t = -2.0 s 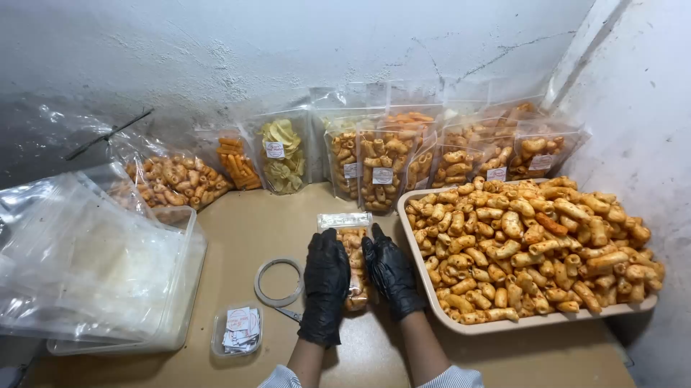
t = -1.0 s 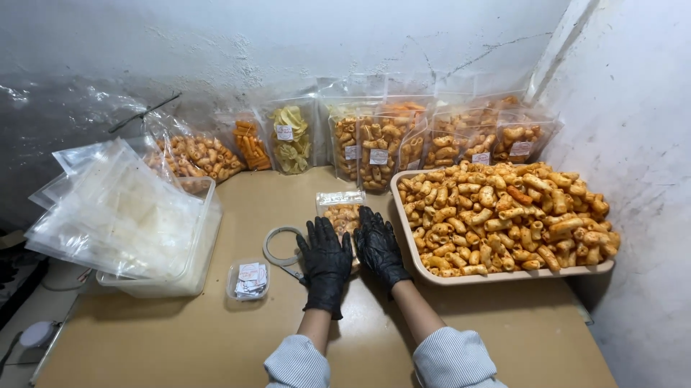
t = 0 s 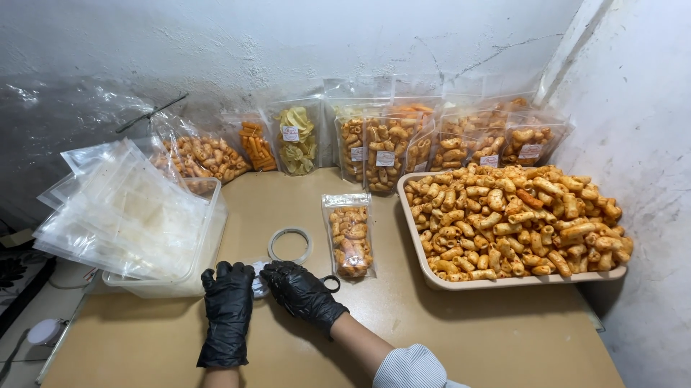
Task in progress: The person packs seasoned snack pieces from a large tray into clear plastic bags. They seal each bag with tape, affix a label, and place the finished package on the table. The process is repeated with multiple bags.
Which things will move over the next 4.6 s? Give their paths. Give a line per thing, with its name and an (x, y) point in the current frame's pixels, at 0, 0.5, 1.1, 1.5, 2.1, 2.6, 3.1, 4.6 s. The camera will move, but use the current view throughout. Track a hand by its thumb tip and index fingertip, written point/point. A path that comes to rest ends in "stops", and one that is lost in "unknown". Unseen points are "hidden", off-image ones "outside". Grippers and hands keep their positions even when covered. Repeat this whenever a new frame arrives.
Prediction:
small white paper label: hidden (258, 255) (349, 230) (354, 231) (353, 228) (357, 226) hidden hidden
roll of clear tape: (289, 247) (289, 247) (289, 247) (289, 247) (292, 245) (319, 197) (353, 187) (337, 198)
left hand: (241, 286)/(250, 277) (253, 264)/(253, 264) (334, 229)/(333, 223) (347, 239)/(346, 231) (314, 239)/(310, 230) (314, 213)/(317, 210) (346, 222)/(345, 211) (343, 225)/(341, 210)
right hand: (269, 283)/(259, 272) (266, 299)/(266, 262) (361, 224)/(359, 225) (359, 223)/(364, 227) (361, 223)/(362, 221) (370, 206)/(364, 201) (351, 199)/(348, 191) (355, 209)/(353, 193)

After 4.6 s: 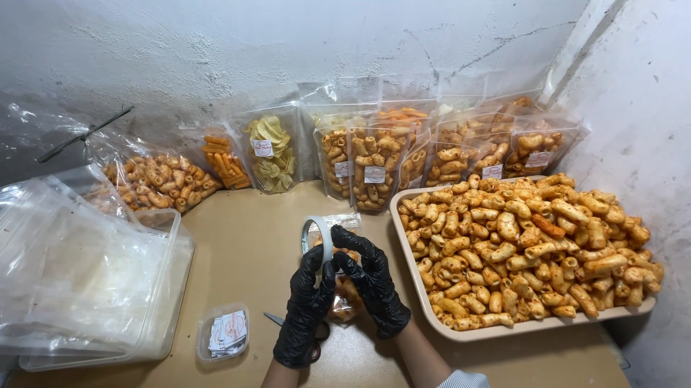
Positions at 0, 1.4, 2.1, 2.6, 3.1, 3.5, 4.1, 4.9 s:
roll of clear tape: (316, 242) (314, 243) (319, 253) (311, 257) (302, 265) (300, 264) (301, 268) (301, 270)
left hand: (327, 265)/(323, 247) (332, 269)/(329, 249) (307, 262)/(318, 241) (296, 254)/(296, 241) (290, 255)/(296, 240) (282, 264)/(293, 238) (287, 268)/(305, 247) (300, 270)/(308, 250)
right hand: (339, 255)/(336, 232) (344, 255)/(343, 245) (349, 256)/(349, 249) (363, 254)/(358, 240) (378, 275)/(372, 257) (359, 250)/(356, 248) (349, 253)/(345, 258) (350, 255)/(347, 262)

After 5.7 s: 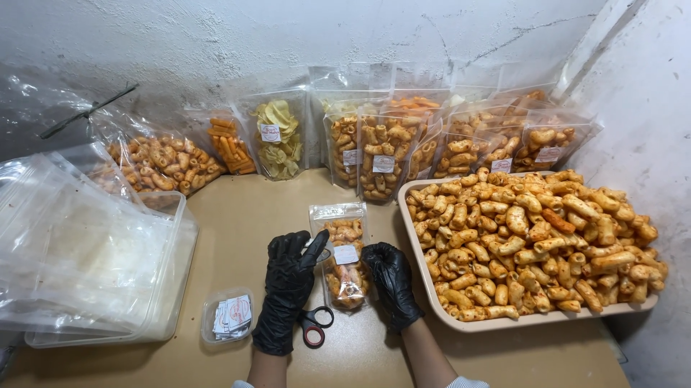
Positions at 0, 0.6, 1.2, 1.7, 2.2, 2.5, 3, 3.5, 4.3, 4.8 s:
roll of clear tape: (310, 255) (310, 254) (309, 253) (309, 253) (308, 255) (297, 257) stops
scissors with black and red handles: (306, 320) (306, 320) (306, 320) (306, 320) (306, 320) (306, 320) (306, 318) (320, 304) (346, 279) (341, 280)
left hand: (306, 252)/(325, 232) (304, 252)/(322, 231) (308, 253)/(326, 233) (310, 252)/(324, 232) (309, 245)/(308, 232) stops
right hand: (363, 248)/(360, 256) (361, 251)/(361, 258) (367, 256)/(375, 261) (351, 253)/(346, 244) (335, 274)/(332, 261) (338, 275)/(334, 260) (325, 323)/(326, 310) unknown

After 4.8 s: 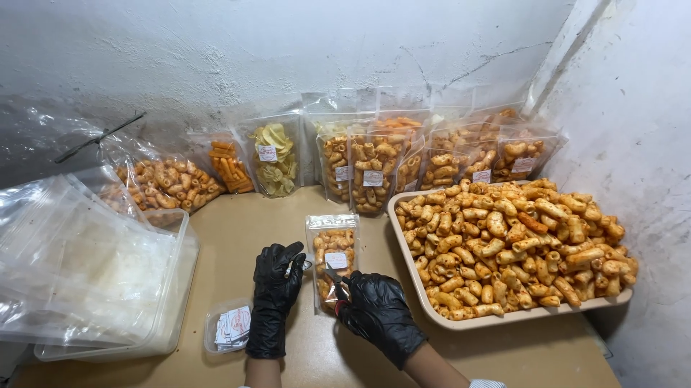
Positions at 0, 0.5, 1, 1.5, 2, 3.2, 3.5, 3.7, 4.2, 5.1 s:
roll of clear tape: (293, 265) (293, 264) (294, 264) (283, 255) (259, 271) (263, 278) stops
scissors with black and red handles: (337, 286) (333, 283) (330, 282) (325, 293) (300, 326) (290, 325) stops
left hand: (299, 256)/(300, 244) (298, 257)/(300, 244) (299, 257)/(300, 244) (291, 250)/(288, 239) (293, 256)/(287, 251) (333, 262)/(315, 242) (322, 260)/(320, 242) (316, 263)/(316, 245) (324, 261)/(319, 243) (322, 260)/(317, 244)
right hand: (342, 298)/(349, 290) (339, 292)/(340, 282) (337, 289)/(336, 283) (331, 302)/(330, 296) (308, 337)/(312, 333) (341, 257)/(334, 244) (341, 257)/(333, 243) (342, 258)/(333, 245) (342, 255)/(333, 243) (353, 257)/(335, 245)

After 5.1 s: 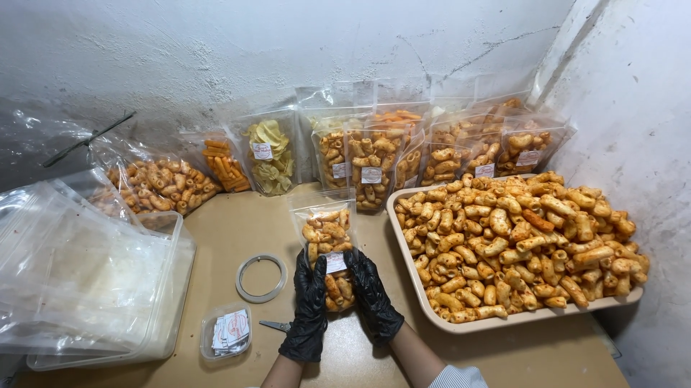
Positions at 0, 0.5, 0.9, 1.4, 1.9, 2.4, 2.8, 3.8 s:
right hand: (351, 257)/(332, 244) (341, 256)/(329, 242) (357, 258)/(338, 248) (347, 255)/(327, 245) (343, 257)/(329, 246) (357, 259)/(336, 247) (337, 256)/(327, 245) (346, 255)/(335, 246)

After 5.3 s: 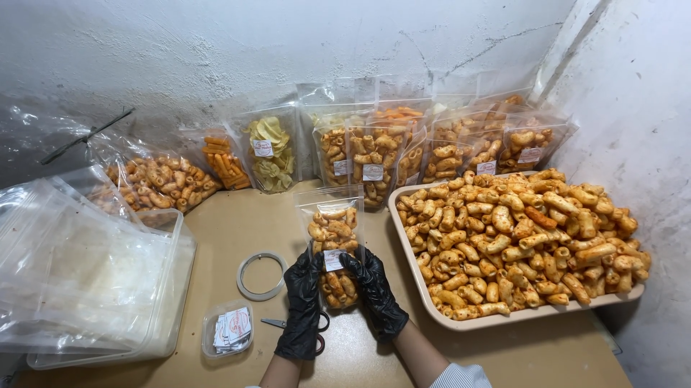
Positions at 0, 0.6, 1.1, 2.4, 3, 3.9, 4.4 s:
clear zip bag of tube snacks: (335, 251) (334, 251) (331, 252) (350, 211) (367, 177) (375, 185) (373, 187)
small white paper label: (335, 260) (334, 260) (332, 259) (352, 221) (367, 191) (377, 195) (376, 197)
left hand: (322, 255)/(317, 244) (328, 257)/(319, 244) (325, 257)/(317, 243) (362, 246)/(340, 222) (370, 212)/(355, 190) (373, 223)/(346, 201) (309, 252)/(291, 229)
right hand: (343, 258)/(336, 243) (346, 258)/(335, 242) (349, 258)/(334, 246) (359, 248)/(374, 223) (371, 241)/(376, 210) (371, 253)/(385, 218) (322, 263)/(321, 234)

